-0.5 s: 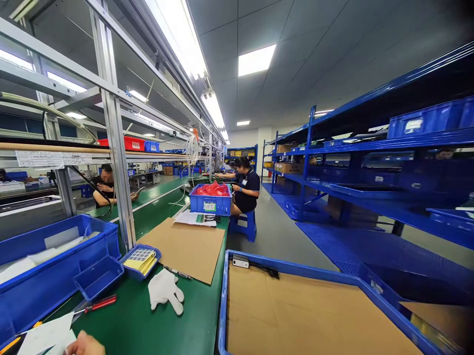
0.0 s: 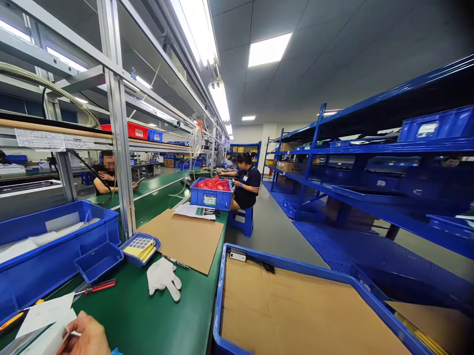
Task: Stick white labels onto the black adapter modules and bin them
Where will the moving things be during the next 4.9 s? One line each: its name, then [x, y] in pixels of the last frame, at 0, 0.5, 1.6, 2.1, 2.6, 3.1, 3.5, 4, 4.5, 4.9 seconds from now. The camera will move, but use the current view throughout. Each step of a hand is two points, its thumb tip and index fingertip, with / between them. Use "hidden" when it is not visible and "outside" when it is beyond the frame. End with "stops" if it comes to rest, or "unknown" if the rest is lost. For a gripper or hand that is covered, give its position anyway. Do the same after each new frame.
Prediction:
black adapter module with cables: hidden hidden outside outside outside outside outside outside [121, 314] [121, 314]
white label backing sheet: [48, 340] [48, 340] [48, 340] [48, 340] [48, 340] [48, 340] [48, 340] outside outside outside
white label: hidden outside outside outside outside outside outside outside [121, 312] [121, 312]
right hand: [80, 316]/[64, 339] outside outside outside outside outside outside outside outside outside

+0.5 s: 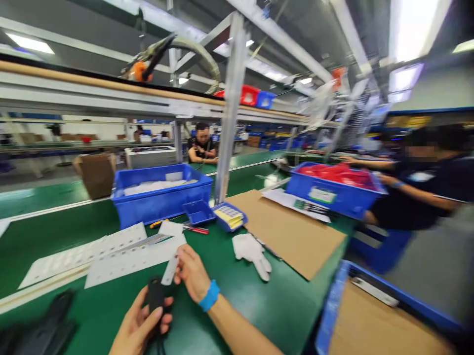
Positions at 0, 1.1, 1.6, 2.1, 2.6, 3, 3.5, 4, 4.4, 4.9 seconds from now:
black adapter module with cables: hidden [160, 308] [160, 308] [161, 307] [151, 299] [148, 296] [176, 255] [214, 249] stops
white label backing sheet: [133, 260] [133, 260] [133, 260] [133, 260] [133, 260] [133, 260] [132, 265] [153, 276] [159, 278] [141, 266]
white label: [170, 269] [160, 301] [161, 302] [162, 302] [150, 297] [148, 294] [175, 254] [214, 248] stops
right hand: [177, 252]/[177, 257] [160, 289]/[164, 286] [160, 288]/[165, 286] [162, 286]/[167, 278] [146, 338]/[148, 274] [154, 295]/[144, 281] [183, 267]/[176, 250] [169, 268]/[165, 259] [166, 271]/[163, 262] [175, 262]/[176, 259]

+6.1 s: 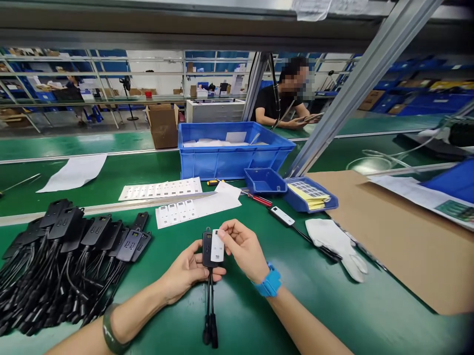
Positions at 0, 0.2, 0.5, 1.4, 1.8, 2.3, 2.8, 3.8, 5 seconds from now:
black adapter module with cables: [210, 250] [212, 253] [213, 254] [214, 254] [207, 250] [203, 247] [278, 244] [271, 221] [271, 221]
black adapter module with cables: hidden hidden hidden hidden hidden hidden hidden [137, 225] [214, 250]
white label: [218, 246] [213, 250] [214, 251] [216, 252] [207, 248] [203, 246] [227, 237] [271, 220] [271, 220]
white label: hidden hidden hidden hidden hidden hidden hidden [220, 222] [215, 247]
left hand: [217, 271]/[215, 245] [217, 272]/[215, 245] [219, 270]/[218, 246] [220, 265]/[219, 248] [205, 248]/[212, 243] [206, 244]/[206, 235] [192, 238]/[187, 220] [159, 236]/[153, 229] [219, 263]/[217, 239]
right hand: [220, 231]/[221, 234] [214, 236]/[216, 238] [214, 238]/[216, 239] [215, 238]/[217, 239] [204, 252]/[207, 231] [206, 245]/[200, 229] [242, 227]/[235, 209] [231, 220]/[232, 220] [216, 235]/[218, 236]

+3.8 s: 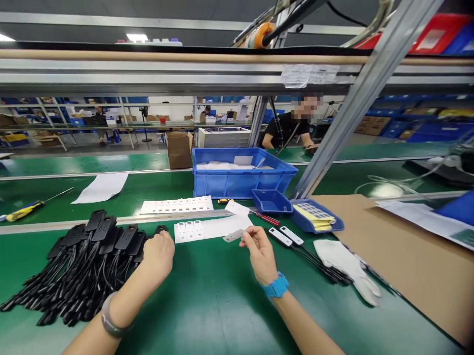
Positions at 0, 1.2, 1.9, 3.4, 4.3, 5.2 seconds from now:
black adapter module with cables: [161, 233] [228, 260] [230, 261] [272, 236] stops
black adapter module with cables: hidden [159, 254] [159, 254] [159, 254] [159, 254] [214, 251]
white label: [233, 236] [230, 257] [231, 258] [272, 235] stops
white label: [198, 229] [198, 229] [198, 229] [198, 229] [205, 223] [233, 245]
left hand: [181, 243]/[174, 237] [234, 270]/[232, 250] [237, 269]/[234, 252] [203, 253]/[199, 235] [200, 255]/[196, 235] [220, 254]/[220, 250]
right hand: [244, 232]/[245, 233] [231, 245]/[233, 247] [233, 245]/[234, 247] [243, 237]/[236, 223] [212, 220]/[210, 222] [241, 232]/[240, 237]

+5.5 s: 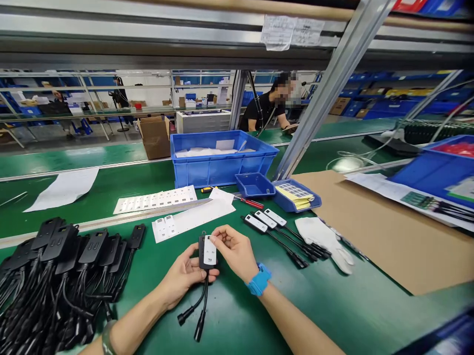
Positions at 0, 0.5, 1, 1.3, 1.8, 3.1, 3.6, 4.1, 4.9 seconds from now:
black adapter module with cables: [207, 253] [209, 258] [210, 258] [208, 257] [198, 251] [245, 226] stops
black adapter module with cables: [136, 236] [136, 236] [136, 236] [136, 236] [136, 236] [136, 236] [165, 238] [199, 241] [210, 257]
white label backing sheet: [193, 217] [193, 217] [193, 217] [193, 217] [193, 217] [184, 223] [196, 219] stops
white label: [210, 250] [209, 254] [211, 255] [208, 255] [198, 249] [245, 225] stops
white label: [170, 225] [170, 225] [170, 225] [170, 225] [170, 225] [186, 217] [208, 222] [222, 229] [211, 255]
left hand: [212, 271]/[207, 246] [214, 268]/[211, 248] [216, 269]/[211, 250] [214, 268]/[211, 250] [198, 246]/[201, 240] [172, 246]/[169, 228] unknown
right hand: [212, 237]/[213, 239] [210, 241]/[211, 243] [212, 242]/[213, 244] [210, 241]/[212, 233] [201, 252]/[197, 230] [192, 216]/[192, 218] [213, 220]/[217, 219] [228, 217]/[228, 220] [210, 241]/[214, 243]

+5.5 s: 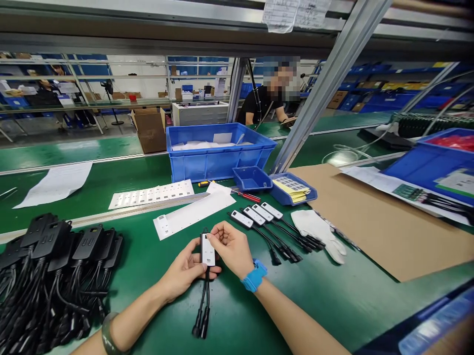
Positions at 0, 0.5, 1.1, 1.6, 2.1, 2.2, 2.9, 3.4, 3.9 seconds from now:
black adapter module with cables: [207, 251] [199, 245] [197, 238] [232, 222] stops
black adapter module with cables: hidden hidden hidden [105, 261] [105, 261] [105, 261] [180, 226] [206, 246] [209, 250]
white label backing sheet: [193, 213] [193, 213] [193, 213] [188, 216] [183, 222] [189, 215] stops
white label: [208, 249] [199, 244] [197, 237] [232, 221] stops
white label: [163, 226] [163, 226] [163, 226] [163, 226] [168, 228] [195, 226] [219, 226] [212, 240] [209, 247]
left hand: [212, 262]/[208, 241] [195, 247]/[203, 239] [189, 237]/[197, 230] [208, 263]/[199, 229] [190, 246]/[186, 221] [143, 227]/[147, 209] [192, 239]/[185, 231] [212, 266]/[207, 240] [214, 263]/[211, 239]
right hand: [209, 234]/[213, 238] [195, 258]/[197, 228] [197, 249]/[195, 219] [175, 217]/[170, 217] [178, 223]/[176, 224] [203, 223]/[204, 222] [228, 219]/[227, 220] [214, 229]/[216, 230] [208, 237]/[210, 237]

